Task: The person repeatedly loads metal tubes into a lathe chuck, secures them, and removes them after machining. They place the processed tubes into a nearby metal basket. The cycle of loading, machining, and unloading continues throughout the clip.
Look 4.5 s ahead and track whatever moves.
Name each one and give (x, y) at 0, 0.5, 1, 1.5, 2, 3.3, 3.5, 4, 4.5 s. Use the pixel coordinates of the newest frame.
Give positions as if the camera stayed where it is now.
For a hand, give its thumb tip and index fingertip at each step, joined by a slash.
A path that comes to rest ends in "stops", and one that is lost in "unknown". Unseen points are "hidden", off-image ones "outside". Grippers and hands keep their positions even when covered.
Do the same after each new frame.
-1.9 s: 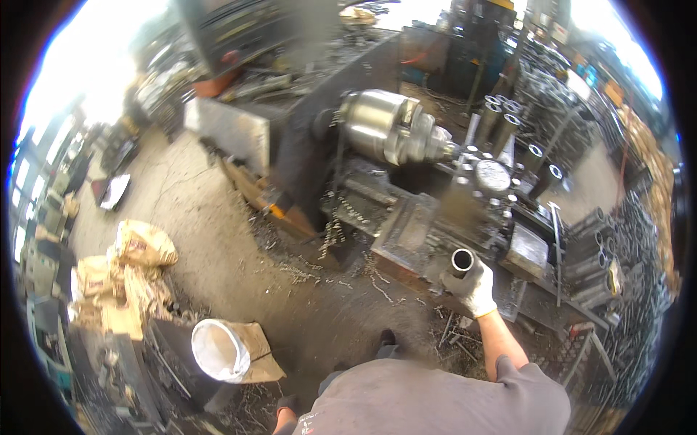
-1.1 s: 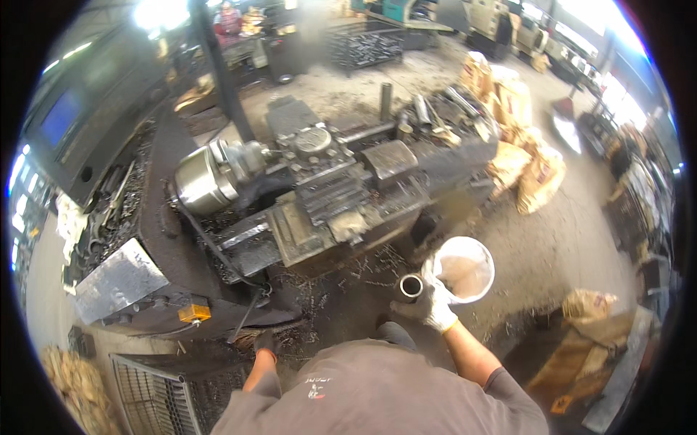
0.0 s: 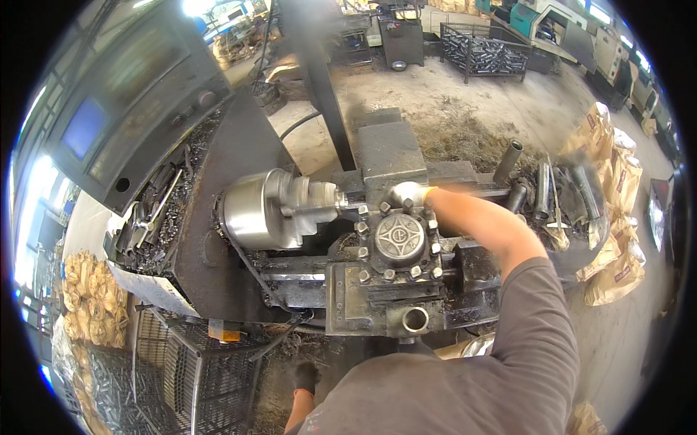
metal tube: (409, 321) (409, 321) (409, 321) (409, 321) (409, 321) (372, 199) (360, 199) (345, 197) (345, 197)
metal tube: (342, 200) (342, 200) (415, 249) (480, 294) (526, 326) hidden hidden hidden hidden
left hand: (317, 373)/(311, 370) (314, 375)/(309, 370) (350, 210)/(344, 184) (354, 200)/(350, 182) (278, 228)/(262, 198) (220, 344)/(231, 338) (220, 341)/(232, 339) (217, 341)/(211, 342) (195, 139)/(168, 118)
right hand: (400, 207)/(393, 203) (375, 191)/(373, 185) (367, 202)/(371, 198) (403, 181)/(403, 168) (513, 335)/(520, 331) (399, 205)/(399, 198) (369, 202)/(369, 194) (458, 180)/(453, 156) (485, 343)/(489, 342)

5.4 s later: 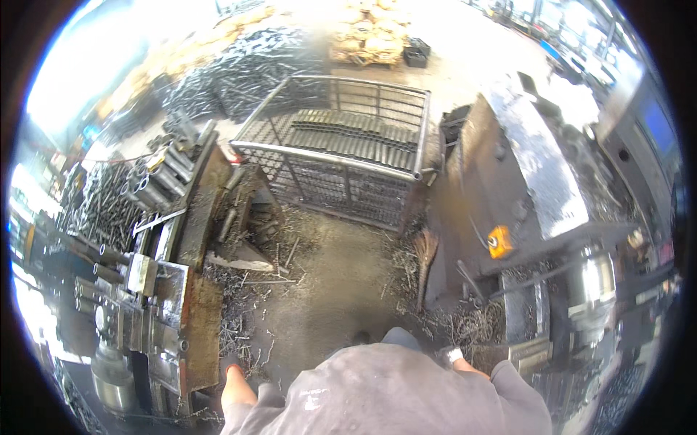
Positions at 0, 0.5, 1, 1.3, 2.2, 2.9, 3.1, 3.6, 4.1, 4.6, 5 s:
metal tube: hidden hidden hidden hidden hidden hidden (374, 125) (323, 121) (187, 290) (130, 369) (145, 366)
metal tube: hidden hidden hidden hidden hidden hidden (372, 131) (324, 142) (233, 257) (151, 330) (149, 335)
left hand: (237, 354)/(235, 355) (290, 378)/(290, 382) outside outside (295, 187)/(290, 168) (307, 166)/(308, 165) (307, 166)/(309, 164) (314, 168)/(310, 157) (221, 306)/(217, 307) (156, 364)/(150, 369) (175, 365)/(163, 368)
right hand: (436, 353)/(432, 358) (403, 287)/(405, 285) (344, 270)/(347, 273) (340, 276)/(342, 276) (364, 138)/(366, 136) (377, 141)/(382, 141) (373, 141)/(376, 145) (335, 148)/(334, 150) (257, 261)/(253, 265) (163, 340)/(152, 334) (159, 327)/(149, 324)

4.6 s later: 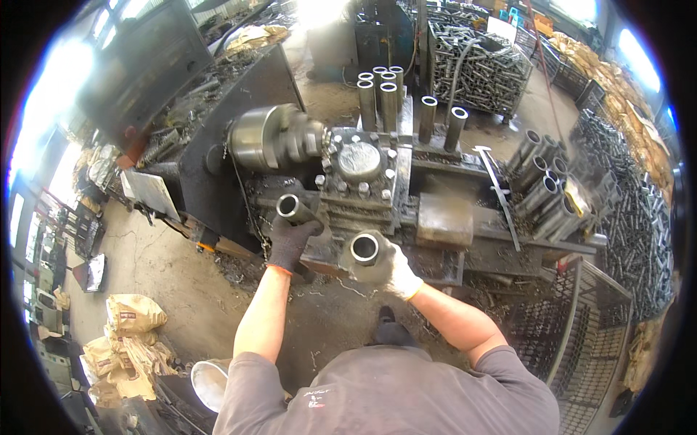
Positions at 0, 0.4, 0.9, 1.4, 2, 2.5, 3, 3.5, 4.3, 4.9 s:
metal tube: (294, 212) (310, 218) (310, 215) (310, 215) (310, 215) (310, 215) (310, 215) (310, 215) (314, 222) (362, 131)
metal tube: (365, 254) (356, 244) stops
metal tube: (326, 139) (326, 139) (326, 139) (326, 139) (326, 139) (335, 140) (343, 140) (351, 141) (441, 153) (388, 155)
left hand: (319, 226)/(310, 211) (325, 239)/(318, 218) (289, 255)/(285, 237) (275, 256)/(273, 244) (314, 164)/(316, 130) (330, 154)/(332, 132) (338, 148)/(334, 130) (341, 144)/(335, 131) (325, 227)/(318, 207) (289, 178)/(288, 174)
right hand: (353, 264)/(359, 241) (371, 252)/(374, 229) (343, 166)/(355, 160) (351, 153)/(353, 153) (356, 158)/(353, 158) (349, 162)/(350, 165) (376, 154)/(374, 156) (356, 159)/(356, 164) (457, 171)/(444, 150) (379, 138)/(387, 129)

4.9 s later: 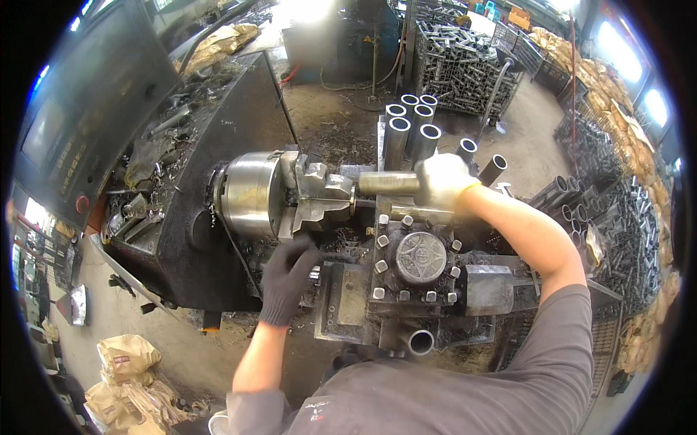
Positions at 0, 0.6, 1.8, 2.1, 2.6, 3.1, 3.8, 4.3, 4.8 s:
metal tube: (392, 183) (358, 188) (350, 252) hidden hidden hidden hidden hidden hidden
metal tube: (423, 213) (423, 213) (424, 425) (322, 425) outside outside stops
left hand: (310, 257)/(303, 245) (199, 331)/(209, 339) (357, 401)/(340, 365) (340, 427)/(325, 416) outside outside outside outside unknown
right hand: (416, 196)/(423, 182) (352, 199)/(343, 171) (420, 416)/(407, 404) outside/(317, 425) outside outside unknown

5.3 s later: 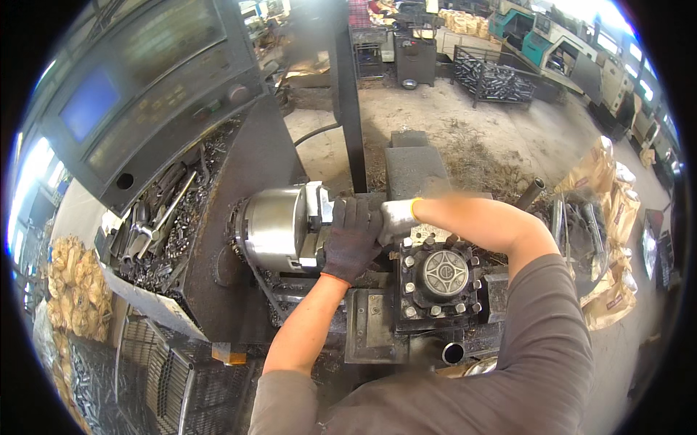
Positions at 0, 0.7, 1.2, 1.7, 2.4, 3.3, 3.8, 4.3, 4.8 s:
metal tube: (455, 306) (518, 375) hidden hidden hidden hidden hidden hidden hidden
metal tube: (441, 352) (441, 352) (424, 335) (401, 223) (378, 218) (374, 224) hidden hidden hidden
left hand: (376, 240)/(376, 213) (300, 247)/(283, 212) (296, 229)/(284, 186) (227, 360)/(239, 356) (225, 358)/(233, 355) (227, 165)/(209, 131) outside outside outside
right hand: (393, 236)/(399, 236) (521, 364)/(526, 363) (447, 336)/(445, 316) (423, 234)/(428, 226) (391, 226)/(377, 194) (469, 381)/(470, 379) (449, 317)/(452, 315) (330, 375)/(331, 371) (275, 400)/(279, 400)

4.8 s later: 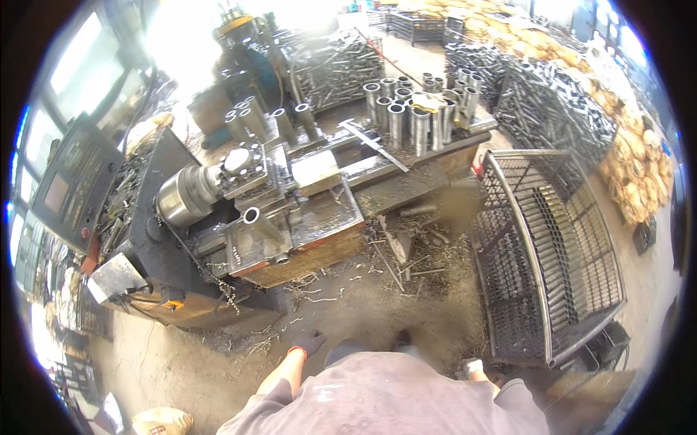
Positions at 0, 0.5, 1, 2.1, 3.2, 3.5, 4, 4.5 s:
metal tube: hidden (226, 176) (226, 176) (226, 176) (250, 177) (278, 166) (226, 153) (226, 153)
metal tube: (265, 226) (265, 226) (265, 226) (265, 226) (265, 226) (265, 226) (249, 205) (259, 163)
left hand: (323, 338)/(318, 336) (213, 315)/(210, 316) (181, 316)/(190, 313) (227, 280)/(224, 274) (229, 235)/(222, 224) (260, 252)/(258, 239) (222, 193)/(226, 173) (207, 274)/(210, 273)
right hand: (461, 363)/(457, 366) (439, 330)/(439, 328) (402, 244)/(403, 239) (241, 171)/(240, 171) (263, 175)/(263, 176) (297, 165)/(297, 158) (253, 196)/(248, 180) (268, 160)/(274, 150)

